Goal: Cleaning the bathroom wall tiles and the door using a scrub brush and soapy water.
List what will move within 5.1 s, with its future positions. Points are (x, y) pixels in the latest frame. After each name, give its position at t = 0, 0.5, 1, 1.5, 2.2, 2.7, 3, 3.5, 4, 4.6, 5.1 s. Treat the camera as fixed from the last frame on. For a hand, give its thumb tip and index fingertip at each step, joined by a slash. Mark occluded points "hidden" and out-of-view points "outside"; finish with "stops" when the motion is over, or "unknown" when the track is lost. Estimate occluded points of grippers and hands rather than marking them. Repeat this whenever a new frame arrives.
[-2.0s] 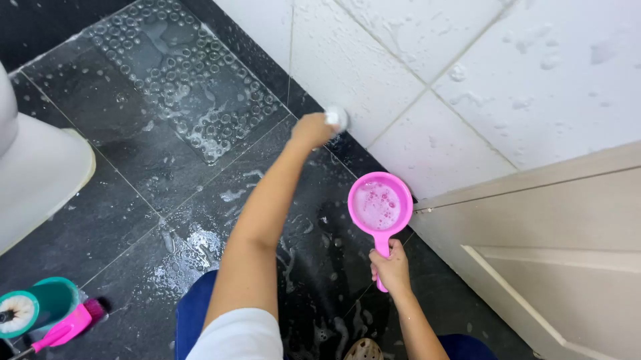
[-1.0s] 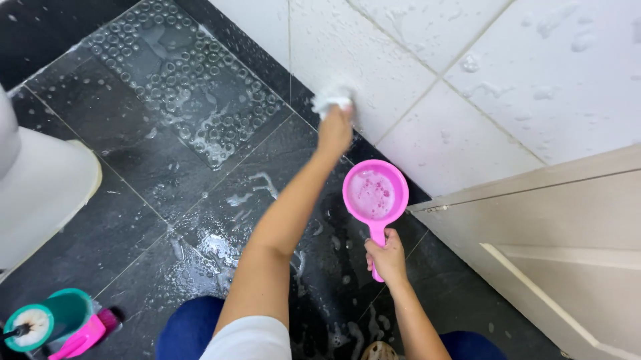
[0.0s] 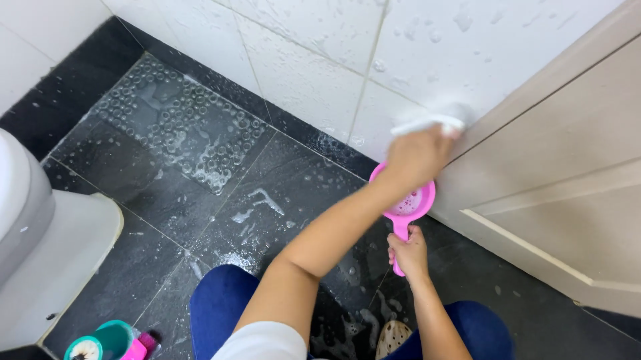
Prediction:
white scrub brush: (433, 122) (355, 139) (382, 146) (385, 166) (264, 18) outside outside outside outside hidden hidden
pink water dipper: (404, 200) (383, 206) (373, 216) (390, 255) (385, 276) (245, 324) outside outside outside hidden hidden
left hand: (453, 133)/(441, 138) (358, 145)/(355, 148) (385, 154)/(378, 159) (386, 177)/(380, 184) (279, 78)/(286, 82) outside outside outside outside unknown
right hand: (390, 234)/(398, 229) (371, 244)/(379, 238) (363, 252)/(370, 246) (392, 309)/(398, 299) outside/(409, 337) outside outside outside outside unknown

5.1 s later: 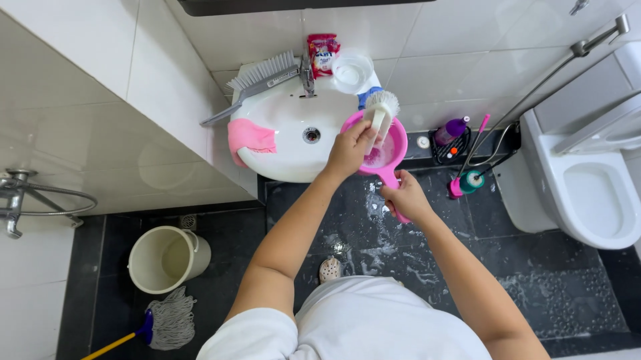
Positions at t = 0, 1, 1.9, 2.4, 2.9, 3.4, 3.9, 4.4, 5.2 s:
white scrub brush: (380, 113) (355, 132) (490, 63) outside outside outside outside outside outside
pink water dipper: (378, 148) (368, 146) (499, 80) (490, 46) (483, 45) (488, 32) (499, 37) (509, 41) (509, 48)
left hand: (374, 129)/(378, 126) (377, 147)/(375, 142) (478, 68)/(475, 63) outside outside outside outside outside outside
right hand: (382, 191)/(387, 181) (375, 187)/(377, 184) (500, 122)/(503, 119) (488, 89)/(489, 87) (475, 83)/(479, 84) (482, 76)/(486, 76) (502, 78)/(503, 77) (511, 82)/(512, 81) (515, 87)/(515, 85)

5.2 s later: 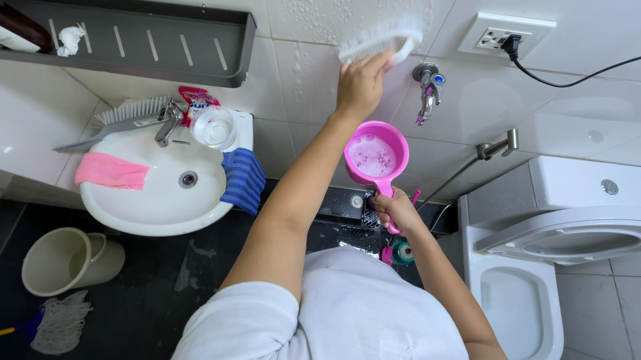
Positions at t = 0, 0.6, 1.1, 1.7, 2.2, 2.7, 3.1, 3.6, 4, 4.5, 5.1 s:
white scrub brush: (381, 46) (346, 97) (346, 105) (330, 68) (296, 112) (333, 125) (275, 132) (328, 82) (331, 131) (353, 159) (408, 101)
pink water dipper: (377, 157) (380, 166) (376, 169) (356, 168) (357, 168) (369, 170) (379, 168) (382, 170) (390, 176) (386, 176) (401, 184)
left hand: (387, 64)/(394, 52) (348, 114)/(356, 108) (347, 120)/(348, 113) (329, 88)/(335, 83) (296, 122)/(304, 123) (330, 144)/(334, 142) (272, 143)/(280, 143) (328, 104)/(330, 102) (335, 141)/(336, 141) (386, 181)/(381, 177) (401, 122)/(414, 114)
right hand: (376, 198)/(378, 195) (375, 206)/(379, 205) (373, 208)/(376, 206) (356, 208)/(357, 207) (356, 207)/(358, 205) (369, 209)/(370, 208) (376, 208)/(378, 206) (379, 209)/(382, 208) (385, 215)/(387, 214) (372, 218)/(376, 214) (385, 225)/(388, 218)

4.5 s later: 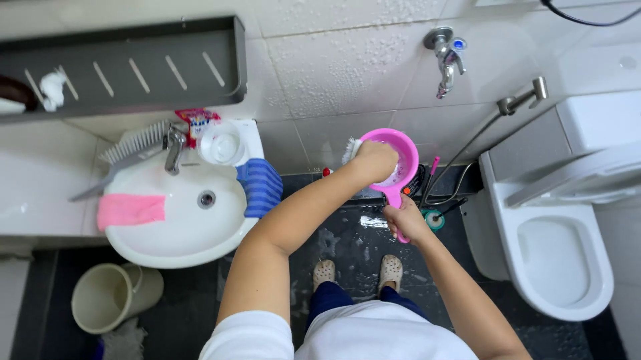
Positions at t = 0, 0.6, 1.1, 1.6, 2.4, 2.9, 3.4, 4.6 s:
white scrub brush: (353, 152) (398, 80) (403, 100) (378, 117) (400, 105) (429, 119) (455, 158) (468, 62)
pink water dipper: (391, 164) (407, 169) (424, 174) (416, 176) (437, 183) (480, 186) (477, 177) (515, 161)
left hand: (391, 169)/(386, 165) (395, 104)/(407, 93) (404, 116)/(414, 108) (377, 133)/(388, 127) (408, 123)/(408, 120) (441, 131)/(440, 127) (473, 179)/(468, 180) (475, 80)/(470, 70)
right hand: (384, 210)/(387, 205) (399, 214)/(401, 207) (413, 215)/(417, 212) (401, 215)/(405, 213) (419, 222)/(423, 219) (471, 228)/(473, 223) (473, 218)/(471, 212) (517, 205)/(519, 202)

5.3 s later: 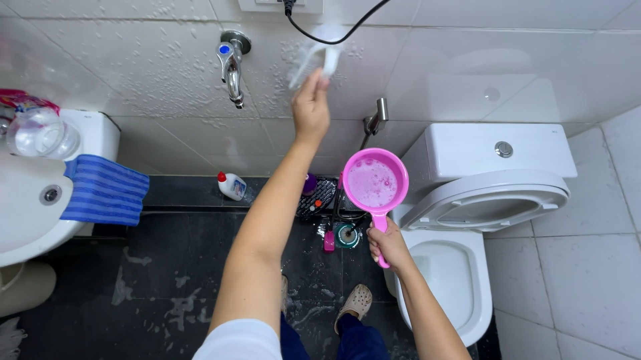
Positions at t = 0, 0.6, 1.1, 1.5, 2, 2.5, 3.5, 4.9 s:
white scrub brush: (317, 60) (336, 104) (293, 104) (339, 86) (339, 108) (449, 53) (432, 184) outside
pink water dipper: (376, 185) (358, 188) (341, 195) (346, 191) (349, 197) (394, 193) (437, 201) (486, 118)
left hand: (327, 82)/(326, 70) (342, 122)/(348, 115) (299, 124)/(306, 118) (348, 108)/(353, 96) (345, 127)/(352, 119) (453, 81)/(465, 67) (434, 188)/(447, 182) outside
right hand: (368, 231)/(372, 226) (350, 233)/(353, 229) (327, 235)/(330, 231) (327, 231)/(332, 228) (332, 238)/(337, 234) (381, 237)/(384, 232) (415, 245)/(419, 240) (463, 151)/(465, 148)

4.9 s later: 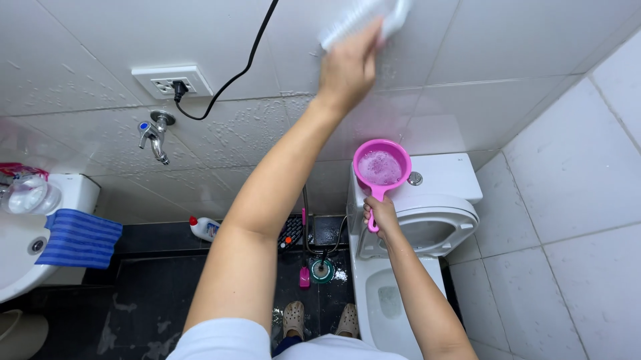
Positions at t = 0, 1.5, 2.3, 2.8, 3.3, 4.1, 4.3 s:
white scrub brush: (369, 18) (377, 22) (359, 40) (267, 104) (341, 139) (346, 150) (386, 174)
left hand: (374, 43)/(381, 20) (403, 25)/(403, 18) (387, 48)/(387, 39) (277, 118)/(276, 108) (350, 153)/(355, 145) (346, 160)/(348, 152) (389, 176)/(382, 166)

